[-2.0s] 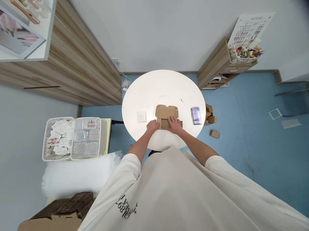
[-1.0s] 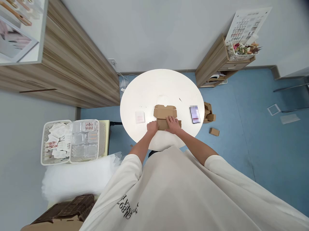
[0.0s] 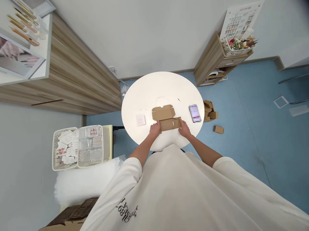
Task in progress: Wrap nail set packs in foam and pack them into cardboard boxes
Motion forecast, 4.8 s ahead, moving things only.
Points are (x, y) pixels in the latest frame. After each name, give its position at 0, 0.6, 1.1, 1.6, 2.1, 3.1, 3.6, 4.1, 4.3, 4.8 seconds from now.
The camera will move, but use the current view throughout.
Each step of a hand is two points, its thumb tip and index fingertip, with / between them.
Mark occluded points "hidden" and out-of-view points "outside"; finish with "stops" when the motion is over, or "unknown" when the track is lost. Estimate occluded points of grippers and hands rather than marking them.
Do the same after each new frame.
foam-wrapped nail set pack: (141, 120) (141, 120) (141, 120) (141, 120) (141, 120) (143, 119) (161, 120) (167, 126) stops
left hand: (161, 133)/(160, 121) (161, 133)/(160, 121) (160, 134)/(160, 121) (160, 134)/(160, 122) (161, 133)/(159, 122) (143, 123)/(139, 122) (157, 124)/(156, 121) (164, 128)/(165, 124) (164, 126)/(166, 123) (154, 119)/(151, 117)
right hand: (180, 129)/(181, 118) (172, 124)/(174, 117) (173, 124)/(174, 126) (173, 125)/(174, 126) (170, 131)/(168, 120) (171, 131)/(168, 121) (170, 131)/(168, 120) (170, 131)/(168, 118) (170, 131)/(168, 118) (173, 122)/(175, 115)

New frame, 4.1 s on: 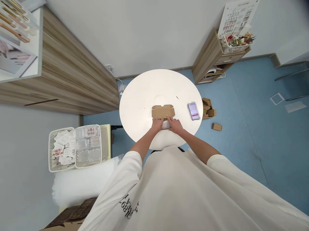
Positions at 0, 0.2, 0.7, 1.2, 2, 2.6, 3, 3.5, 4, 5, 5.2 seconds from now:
small brown cardboard box: (164, 116) (164, 116) (163, 118) (163, 118) (162, 123) (162, 122) (161, 123) (162, 123) (163, 123) (163, 117) (163, 116)
left hand: (163, 126)/(164, 123) (163, 124)/(164, 122) (152, 117)/(150, 115) (154, 113)/(154, 116) (149, 113)/(154, 117) (156, 123)/(154, 119) (152, 127)/(150, 124) (157, 126)/(155, 125) (158, 133)/(157, 123) (157, 118)/(155, 114) (157, 117)/(154, 113)
right hand: (169, 129)/(167, 116) (169, 129)/(167, 116) (171, 120)/(174, 113) (172, 112)/(171, 114) (174, 111)/(170, 115) (169, 119)/(168, 116) (171, 126)/(171, 121) (170, 126)/(170, 121) (170, 130)/(170, 120) (171, 117)/(170, 113) (170, 116)/(170, 112)

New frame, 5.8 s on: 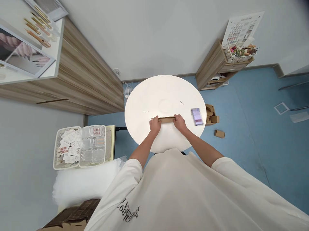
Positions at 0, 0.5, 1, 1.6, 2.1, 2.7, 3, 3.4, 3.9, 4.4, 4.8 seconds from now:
small brown cardboard box: (167, 120) (166, 120) (166, 120) (166, 120) (166, 119) (166, 121) (165, 124) (165, 125) (168, 124) (185, 122) (214, 122)
left hand: (160, 121)/(160, 118) (159, 122)/(158, 119) (158, 122)/(159, 117) (158, 123)/(159, 118) (158, 122)/(159, 118) (159, 127)/(158, 118) (158, 131)/(159, 125) (158, 134)/(160, 129) (163, 133)/(163, 128) (183, 132)/(183, 126) (214, 133)/(214, 127)
right hand: (174, 120)/(173, 116) (175, 121)/(172, 117) (176, 121)/(173, 116) (176, 121)/(173, 117) (176, 121)/(173, 117) (172, 124)/(173, 116) (172, 128)/(171, 124) (172, 131)/(171, 127) (175, 131)/(175, 126) (194, 130)/(194, 125) (224, 130)/(225, 126)

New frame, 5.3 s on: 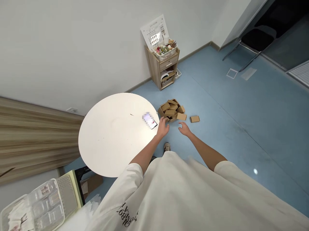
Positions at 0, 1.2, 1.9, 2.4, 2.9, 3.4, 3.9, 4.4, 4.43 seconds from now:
clear plastic nail set pack: (46, 189) (46, 189) (46, 189) (46, 189) (46, 189) (44, 191) (50, 193) (104, 158) (107, 157)
left hand: (168, 125)/(168, 119) (127, 155)/(125, 148) (88, 196)/(84, 189) (74, 209)/(70, 204) (47, 212)/(42, 207) (42, 213)/(38, 208) (45, 206)/(36, 202) (100, 167)/(98, 160) (104, 165)/(102, 158)
right hand: (179, 128)/(178, 123) (137, 142)/(134, 139) (96, 182)/(92, 179) (80, 193)/(77, 193) (51, 200)/(45, 194) (45, 197)/(41, 193) (50, 197)/(45, 193) (108, 161)/(102, 157) (112, 159)/(106, 156)

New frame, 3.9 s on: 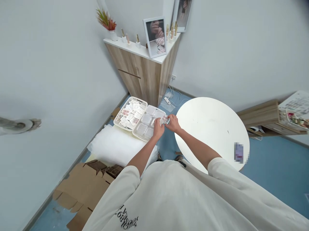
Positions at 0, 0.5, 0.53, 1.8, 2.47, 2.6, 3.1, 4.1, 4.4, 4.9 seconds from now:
clear plastic nail set pack: (165, 120) (201, 139) (202, 140) (205, 139) (199, 133) stops
left hand: (162, 125)/(162, 118) (201, 143)/(202, 137) (203, 145)/(204, 138) (204, 152)/(207, 146) (196, 147)/(197, 140) (193, 147)/(192, 140) (173, 149)/(173, 144) (147, 163)/(145, 157) (146, 163)/(145, 158) (146, 161)/(145, 157)
right hand: (166, 124)/(167, 118) (204, 145)/(203, 138) (206, 147)/(204, 139) (210, 155)/(207, 145) (203, 151)/(199, 142) (200, 151)/(196, 144) (182, 148)/(178, 144) (153, 151)/(153, 144) (153, 149)/(152, 147) (153, 149)/(151, 149)

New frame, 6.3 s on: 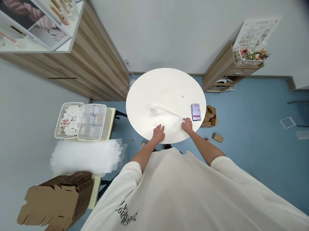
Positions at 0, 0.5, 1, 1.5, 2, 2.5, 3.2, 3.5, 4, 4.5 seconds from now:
clear plastic nail set pack: (154, 110) (154, 110) (154, 110) (154, 110) (154, 110) (154, 110) (155, 111) (165, 110) (178, 112) (175, 120)
white foam sheet: (165, 114) (164, 115) (164, 116) (175, 111) (174, 109) (173, 109) (172, 109) (175, 110) (176, 106) (174, 111)
left hand: (164, 134)/(164, 127) (165, 133)/(166, 127) (165, 133)/(166, 126) (171, 130)/(174, 124) (170, 130)/(173, 123) (165, 123)/(167, 117) (155, 116)/(156, 110) (168, 114)/(164, 108) (181, 114)/(177, 110) (175, 124)/(177, 117)
right hand: (184, 123)/(183, 119) (178, 122)/(175, 117) (178, 121)/(178, 120) (185, 120)/(185, 121) (186, 119)/(187, 117) (178, 126)/(178, 119) (173, 129)/(173, 119) (174, 130)/(174, 120) (174, 130)/(173, 119) (179, 133)/(180, 125)

